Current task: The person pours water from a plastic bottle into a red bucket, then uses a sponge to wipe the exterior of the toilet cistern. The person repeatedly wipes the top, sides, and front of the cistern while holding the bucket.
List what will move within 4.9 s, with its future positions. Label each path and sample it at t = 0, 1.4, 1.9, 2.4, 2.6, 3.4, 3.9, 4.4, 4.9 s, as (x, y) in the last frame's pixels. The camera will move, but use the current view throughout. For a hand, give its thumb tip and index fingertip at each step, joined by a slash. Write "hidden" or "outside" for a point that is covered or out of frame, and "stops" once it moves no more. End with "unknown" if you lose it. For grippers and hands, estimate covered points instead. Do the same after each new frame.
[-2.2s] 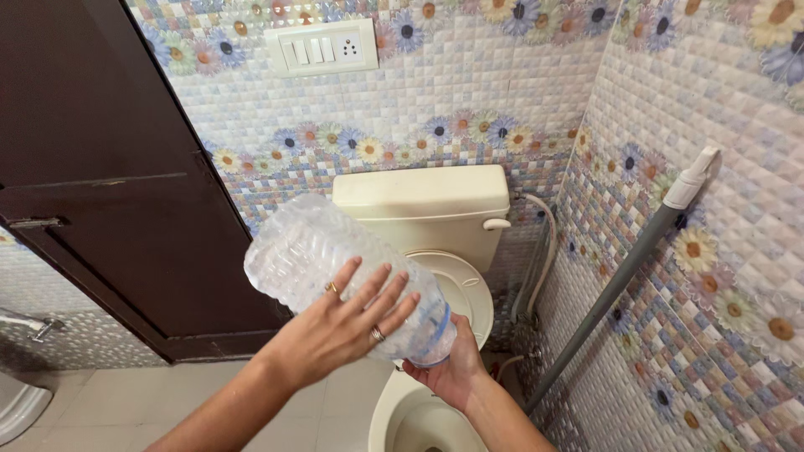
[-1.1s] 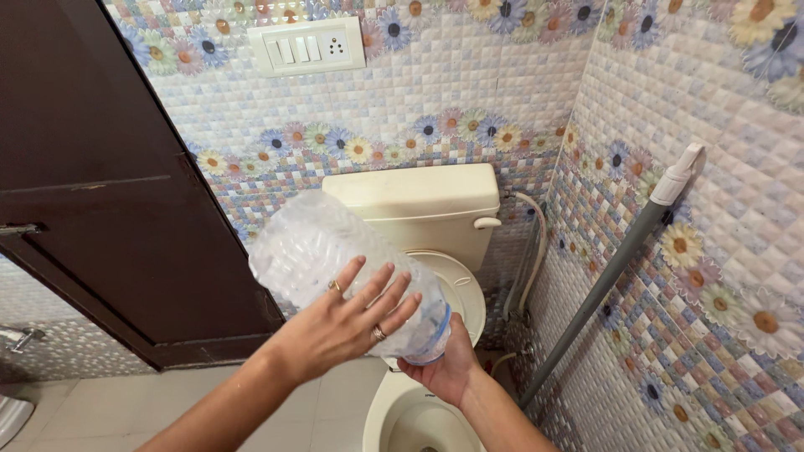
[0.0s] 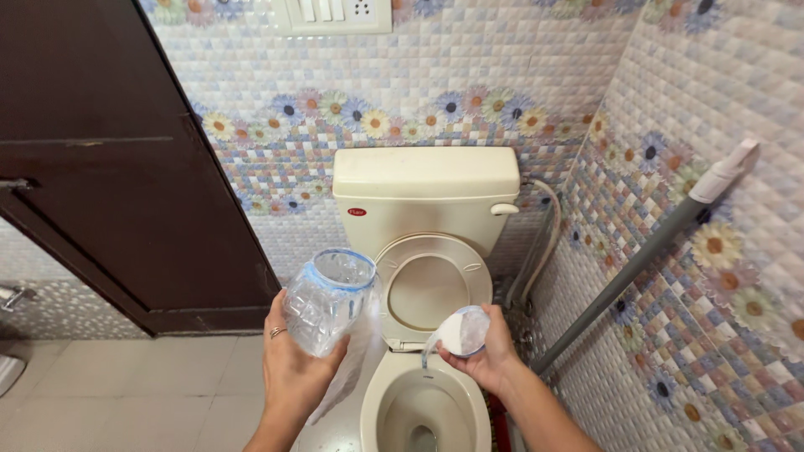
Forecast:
clear plastic jar with blue rim: (330, 308) (323, 307) (364, 315) (402, 331) (386, 332) outside hidden hidden hidden
translucent round jar lid: (464, 331) (491, 304) (468, 313) (419, 281) (403, 270) (89, 406) hidden hidden hidden
left hand: (346, 340)/(282, 290) (334, 331)/(281, 281) (374, 339)/(324, 281) (418, 357)/(360, 288) (414, 354)/(345, 291) outside unknown
right hand: (483, 307)/(450, 320) (510, 274)/(484, 284) (455, 334)/(458, 291) (403, 311)/(387, 260) (390, 286)/(396, 244) (122, 442)/(45, 380) unknown

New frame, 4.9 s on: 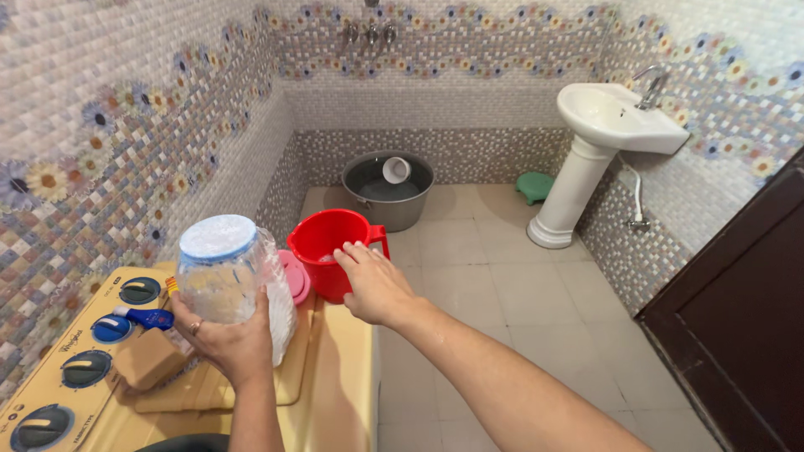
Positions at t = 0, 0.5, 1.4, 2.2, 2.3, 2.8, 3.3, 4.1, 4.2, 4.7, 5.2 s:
small red bucket with handle: (333, 254) (347, 258) (686, 277) outside outside outside outside outside outside outside outside
yellow-green sponge: hidden hidden (653, 289) outside outside outside outside outside outside outside outside
left hand: (264, 291)/(172, 293) (268, 283)/(159, 308) (621, 278)/(597, 264) outside outside outside outside outside outside outside outside
right hand: (353, 295)/(339, 249) (362, 286)/(356, 285) (652, 331)/(652, 328) outside outside outside outside outside outside outside outside

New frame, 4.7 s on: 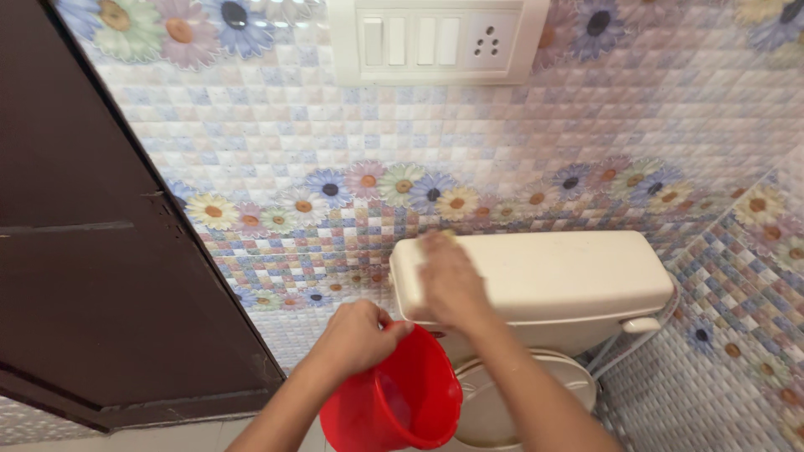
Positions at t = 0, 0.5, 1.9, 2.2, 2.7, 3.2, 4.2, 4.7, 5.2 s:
small red bucket with handle: (396, 395) (435, 387) (417, 376) (420, 370) (418, 361) (420, 359) (416, 371) (368, 375) (364, 267)
yellow-green sponge: (442, 239) (534, 245) (501, 274) (587, 238) (618, 242) (627, 255) (472, 274) (460, 237) (507, 257)
left hand: (401, 326)/(384, 331) (443, 281)/(423, 323) (456, 287)/(425, 316) (454, 286)/(424, 315) (451, 288)/(412, 324) (450, 287)/(411, 327) (450, 289)/(411, 319) (332, 351)/(339, 344) (312, 261)/(321, 245)
right hand: (426, 266)/(428, 238) (510, 264)/(530, 235) (523, 317)/(494, 283) (587, 265)/(580, 229) (614, 263)/(611, 231) (637, 285)/(616, 247) (499, 308)/(474, 277) (462, 268)/(448, 238) (510, 282)/(492, 249)

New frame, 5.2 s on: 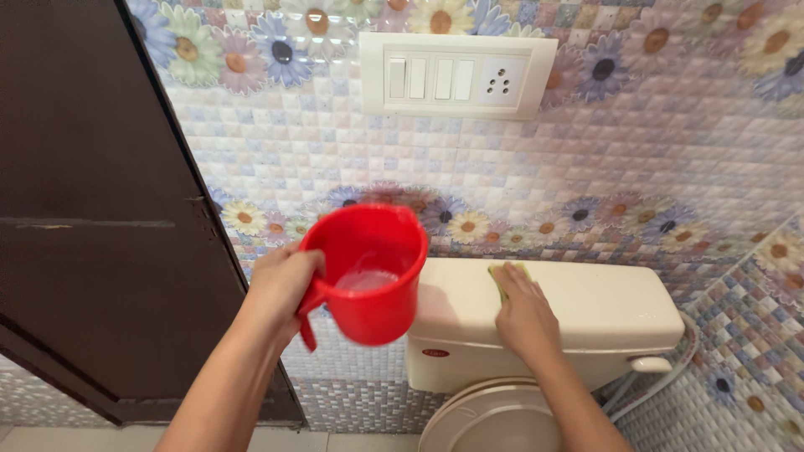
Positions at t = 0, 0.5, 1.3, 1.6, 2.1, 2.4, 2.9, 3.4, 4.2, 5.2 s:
small red bucket with handle: (368, 272) (466, 226) (535, 239) (543, 237) (555, 237) stops
yellow-green sponge: (505, 275) (531, 293) (650, 301) (571, 278) (609, 288) (485, 301) (408, 260) (405, 251) (410, 273) (645, 221)
left hand: (321, 261)/(331, 248) (428, 208)/(434, 193) (540, 280)/(519, 215) (530, 276)/(541, 250) (459, 280)/(455, 240) (373, 319)/(375, 298) (332, 334)/(344, 318) (304, 329)/(317, 313) (324, 314)/(337, 296) (504, 265)/(472, 226)
right hand: (507, 299)/(491, 266) (546, 330)/(523, 296) (654, 331)/(632, 290) (577, 313)/(558, 279) (613, 320)/(595, 282) (496, 342)/(473, 300) (397, 293)/(398, 260) (394, 284)/(392, 256) (395, 299)/(399, 264) (648, 239)/(645, 209)

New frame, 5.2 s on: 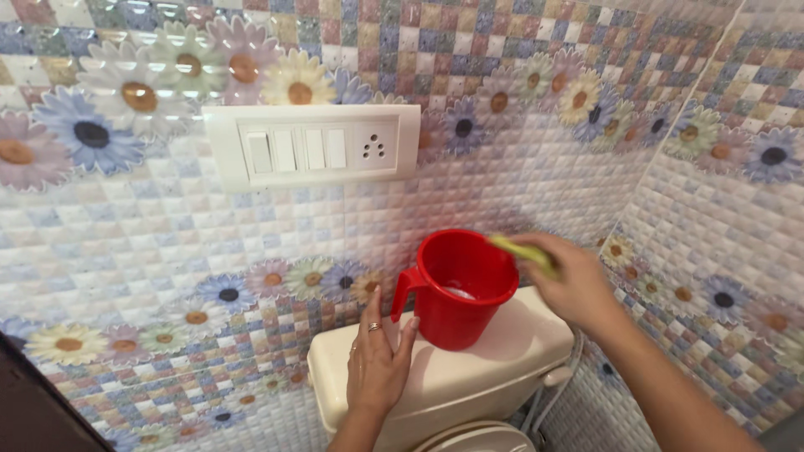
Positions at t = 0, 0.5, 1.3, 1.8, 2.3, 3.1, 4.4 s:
yellow-green sponge: (521, 252) (515, 273) (506, 300) hidden hidden (534, 297) hidden
left hand: (415, 320)/(375, 286) (402, 314)/(391, 308) (399, 315)/(387, 314) (397, 318)/(381, 326) (395, 319)/(377, 329) (387, 316)/(370, 330) (394, 334)/(374, 298)
right hand: (527, 268)/(518, 242) (436, 307)/(432, 305) (518, 316)/(511, 292) (496, 315)/(493, 289) (486, 314)/(487, 289) (534, 311)/(531, 289) (508, 345)/(500, 319)

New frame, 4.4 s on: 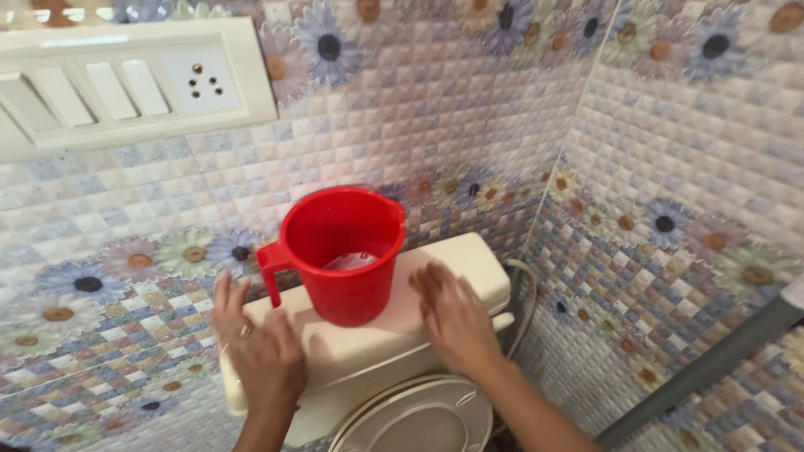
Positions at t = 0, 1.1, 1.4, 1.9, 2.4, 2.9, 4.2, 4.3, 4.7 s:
yellow-green sponge: hidden (496, 272) (476, 247) (482, 281) (470, 283) hidden (469, 363) (471, 360) (477, 348)
left hand: (281, 313)/(248, 278) (480, 329)/(476, 253) (477, 329)/(474, 252) (479, 326)/(476, 250) (481, 323)/(477, 250) (481, 324)/(475, 252) (485, 321)/(487, 252) stops
right hand: (428, 307)/(422, 280) (500, 281)/(486, 275) (488, 255)/(476, 256) (495, 284)/(478, 286) (476, 294)/(459, 288) (474, 294)/(457, 287) (456, 327)/(443, 329) (458, 312)/(443, 313) (475, 319)/(459, 317)

